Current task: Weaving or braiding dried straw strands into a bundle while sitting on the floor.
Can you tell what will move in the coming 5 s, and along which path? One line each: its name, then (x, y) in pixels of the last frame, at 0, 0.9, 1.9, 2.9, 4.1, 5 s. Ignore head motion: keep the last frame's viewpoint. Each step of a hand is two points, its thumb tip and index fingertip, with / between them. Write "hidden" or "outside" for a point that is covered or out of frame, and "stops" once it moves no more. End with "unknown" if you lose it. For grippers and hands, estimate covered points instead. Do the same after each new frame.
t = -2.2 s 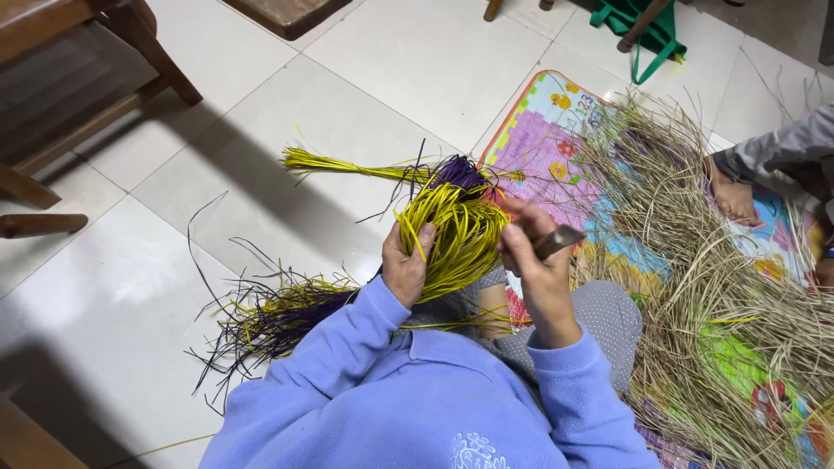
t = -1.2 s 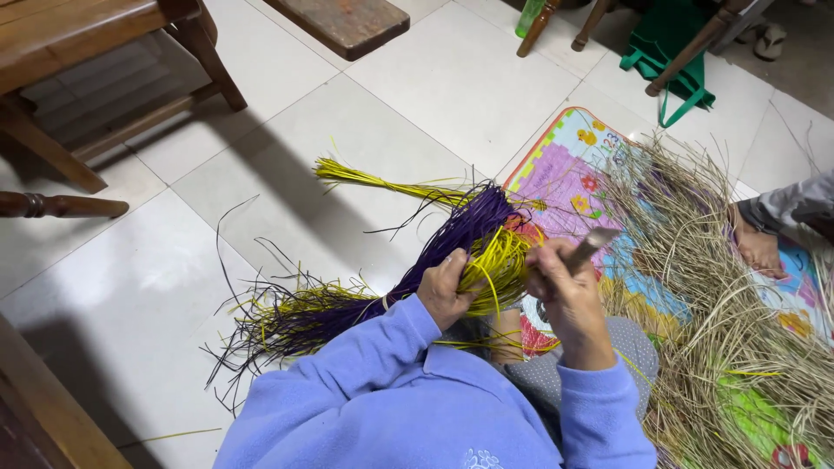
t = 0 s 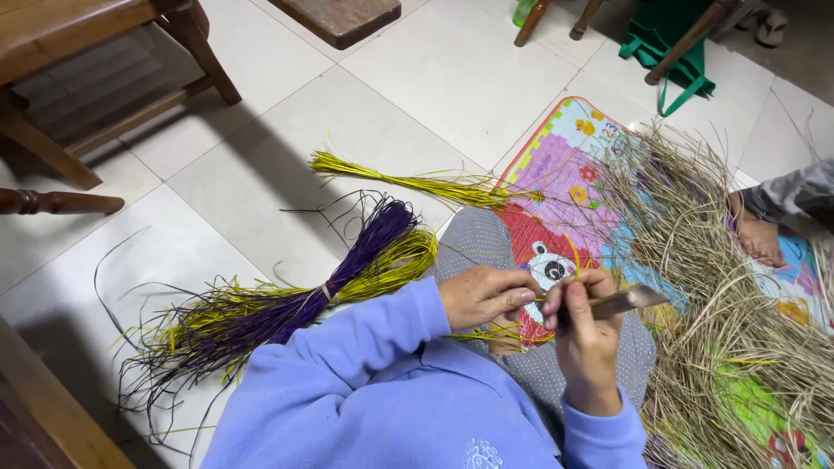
flat bamboo scraper: (612, 305) hidden (518, 287) (592, 253) (751, 323) (539, 309)
single yellow straw strand: (571, 253) (488, 245) (620, 320) (517, 304) (521, 275) (567, 325)
left hand: (525, 295)/(530, 301) (455, 252)/(454, 254) (500, 323)/(502, 329) (467, 319)/(452, 331) (358, 225)/(344, 248) (506, 308)/(492, 318)
right hand: (583, 286)/(579, 283) outside (508, 289)/(519, 312) (587, 257)/(590, 279) (760, 311)/(744, 347) (520, 304)/(503, 307)

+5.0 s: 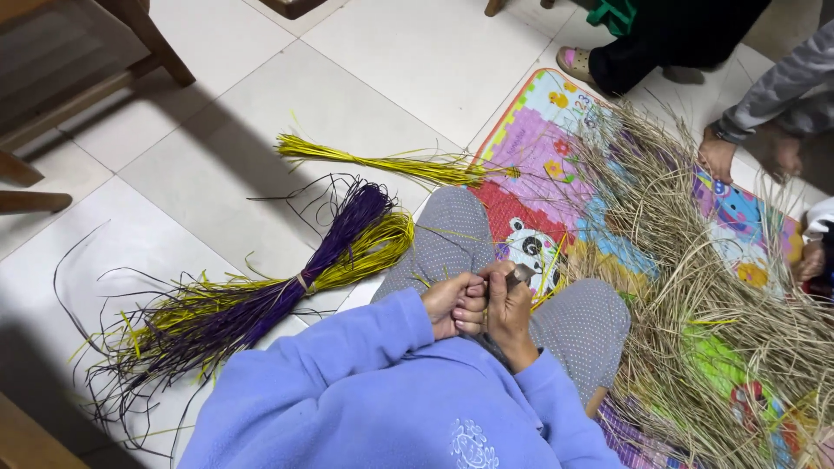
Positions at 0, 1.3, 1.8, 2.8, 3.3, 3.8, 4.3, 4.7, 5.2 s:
flat bamboo scraper: (513, 279) (617, 226) (684, 259) (513, 307) (535, 302) (592, 303) (572, 292) (540, 305) (521, 326)
single yellow straw strand: (542, 293) (479, 252) (434, 235) (495, 308) (504, 318) (486, 246) (516, 247) (523, 294) (503, 308)
left hand: (482, 280)/(469, 291) (374, 257)/(355, 273) (251, 202)/(244, 240) (481, 270)/(480, 285) (471, 263)/(466, 281) (365, 202)/(360, 219) (466, 241)/(479, 239) (520, 292)/(520, 291) (502, 273)/(495, 271)
right hand: (495, 275)/(478, 279) (613, 222)/(607, 255) (681, 253)/(669, 286) (501, 310)/(499, 290) (528, 301)/(523, 289) (574, 299)/(575, 295) (556, 289)/(552, 289) (548, 313)/(536, 301) (528, 311)/(532, 314)

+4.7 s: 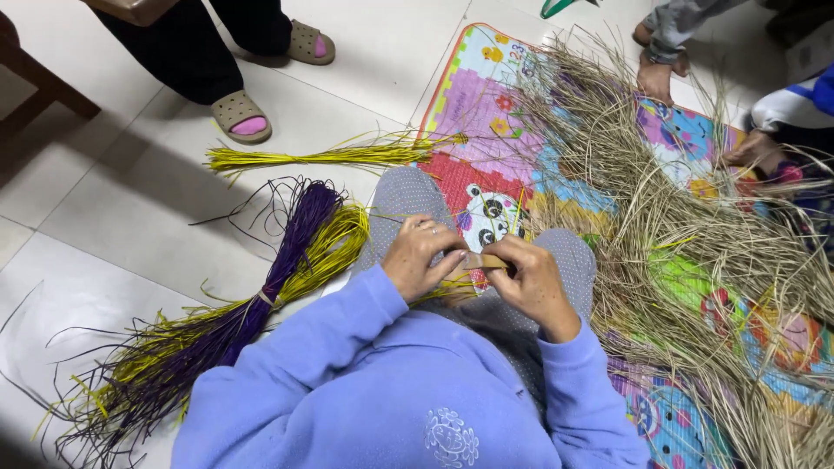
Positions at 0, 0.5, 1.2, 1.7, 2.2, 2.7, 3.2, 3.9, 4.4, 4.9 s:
flat bamboo scraper: (485, 261) (469, 287) (485, 302) (653, 298) (481, 270) (473, 259) (491, 205) (699, 148) (484, 256) (622, 178)
single yellow straw strand: (467, 254) (450, 273) (444, 238) (602, 243) (476, 272) (461, 274) (463, 257) (528, 250) (392, 255) (447, 262)
left hand: (463, 253)/(464, 252) (443, 238)/(436, 238) (433, 199)/(432, 218) (374, 154)/(364, 136) (463, 265)/(470, 258) (457, 278)/(453, 272) (437, 282)/(436, 282) (393, 302)/(394, 304) (452, 270)/(454, 273) (390, 289)/(386, 293)
right hand: (494, 267)/(480, 258) (472, 270)/(478, 272) (473, 300)/(464, 304) (611, 282)/(603, 281) (497, 261)/(488, 263) (465, 256)/(467, 263) (484, 210)/(495, 228) (682, 149)/(676, 177) (463, 251)/(461, 265) (611, 168)/(603, 195)

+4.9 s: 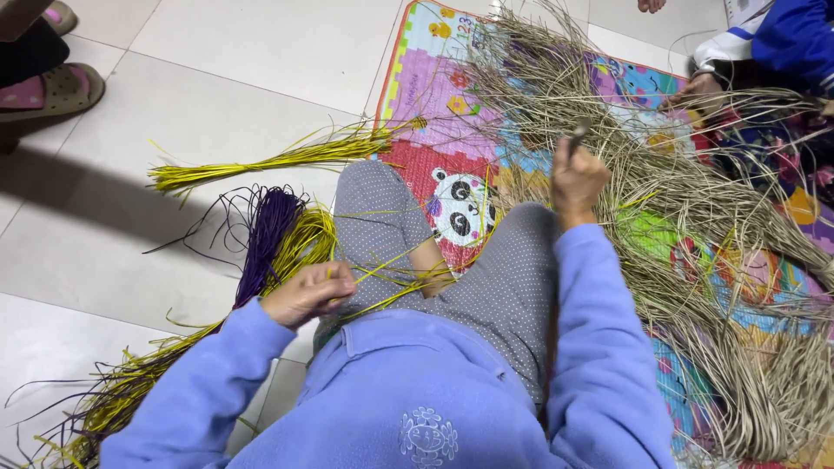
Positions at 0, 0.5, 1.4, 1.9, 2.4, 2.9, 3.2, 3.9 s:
flat bamboo scraper: (575, 143) (574, 135) (438, 225) (478, 204) (485, 211) (469, 217) (396, 278) (389, 276)
single yellow straw strand: (410, 250) (416, 212) (319, 212) (252, 121) hidden hidden hidden hidden
left hand: (354, 286)/(350, 291) (376, 245)/(374, 242) (294, 142)/(337, 136) (143, 58)/(170, 42) (389, 163)/(383, 148) (353, 257)/(358, 246) (382, 293)/(380, 268) (362, 292)/(357, 267)
right hand: (563, 134)/(559, 162) (566, 135)/(565, 153) (421, 228)/(417, 222) (457, 206)/(458, 199) (464, 210)/(465, 203) (460, 216)/(446, 207) (404, 284)/(393, 274) (393, 300)/(390, 266)

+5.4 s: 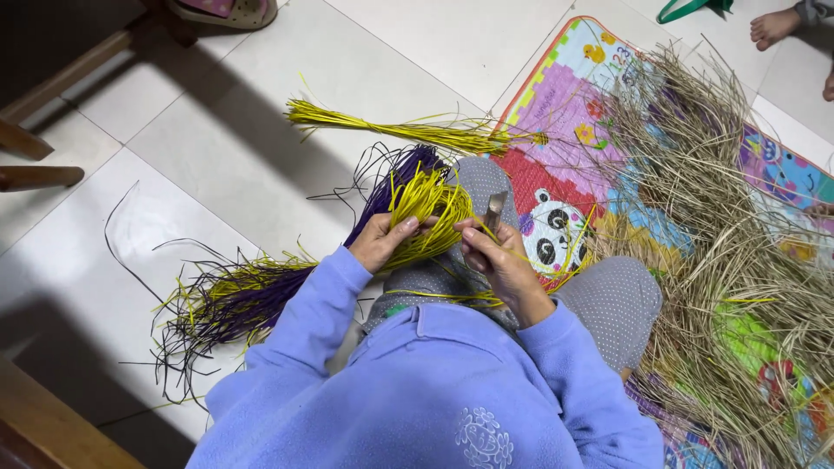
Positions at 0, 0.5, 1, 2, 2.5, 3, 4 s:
tied purple and yellow straw bundle: (310, 274) (327, 274) (328, 272) (342, 271) (342, 266) (286, 253) (320, 273)
flat bamboo scraper: (493, 215) (491, 207) (492, 202) (498, 201) (514, 192) (528, 213) (558, 257)
single yellow straw strand: (524, 258) (560, 265) (546, 260) (472, 200) (475, 209) (493, 222) (529, 250)
left hand: (426, 217)/(419, 243) (441, 236)/(449, 249) (443, 235)/(432, 264) (441, 247)/(445, 247) (429, 240)/(431, 222) (370, 228)/(354, 192) (517, 266)/(515, 262)
right hand: (466, 232)/(461, 225) (465, 212)/(460, 213) (464, 208)/(467, 217) (463, 209)/(465, 212) (491, 197)/(490, 204) unknown

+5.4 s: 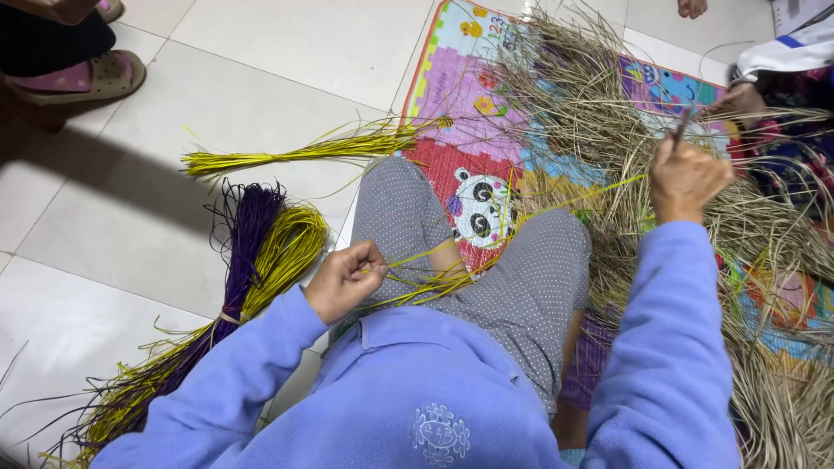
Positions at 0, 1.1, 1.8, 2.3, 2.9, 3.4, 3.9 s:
flat bamboo scraper: (679, 134) (449, 180) (468, 180) (605, 175) (451, 200) (541, 178) (571, 213)
single yellow straw strand: (515, 221) (359, 208) (442, 224) (475, 225) (341, 205) (446, 217) (427, 205)
left hand: (385, 273)/(380, 275) (440, 225)/(436, 223) (418, 241)/(415, 242) (360, 254)/(357, 256) (442, 239)/(440, 244) (360, 233)/(358, 230) (297, 181)/(289, 189)
right hand: (667, 129)/(670, 171) (438, 193)/(459, 217) (465, 180)/(476, 202) (605, 165)/(608, 190) (445, 202)/(453, 240) (532, 185)/(545, 203) (547, 206)/(566, 232)

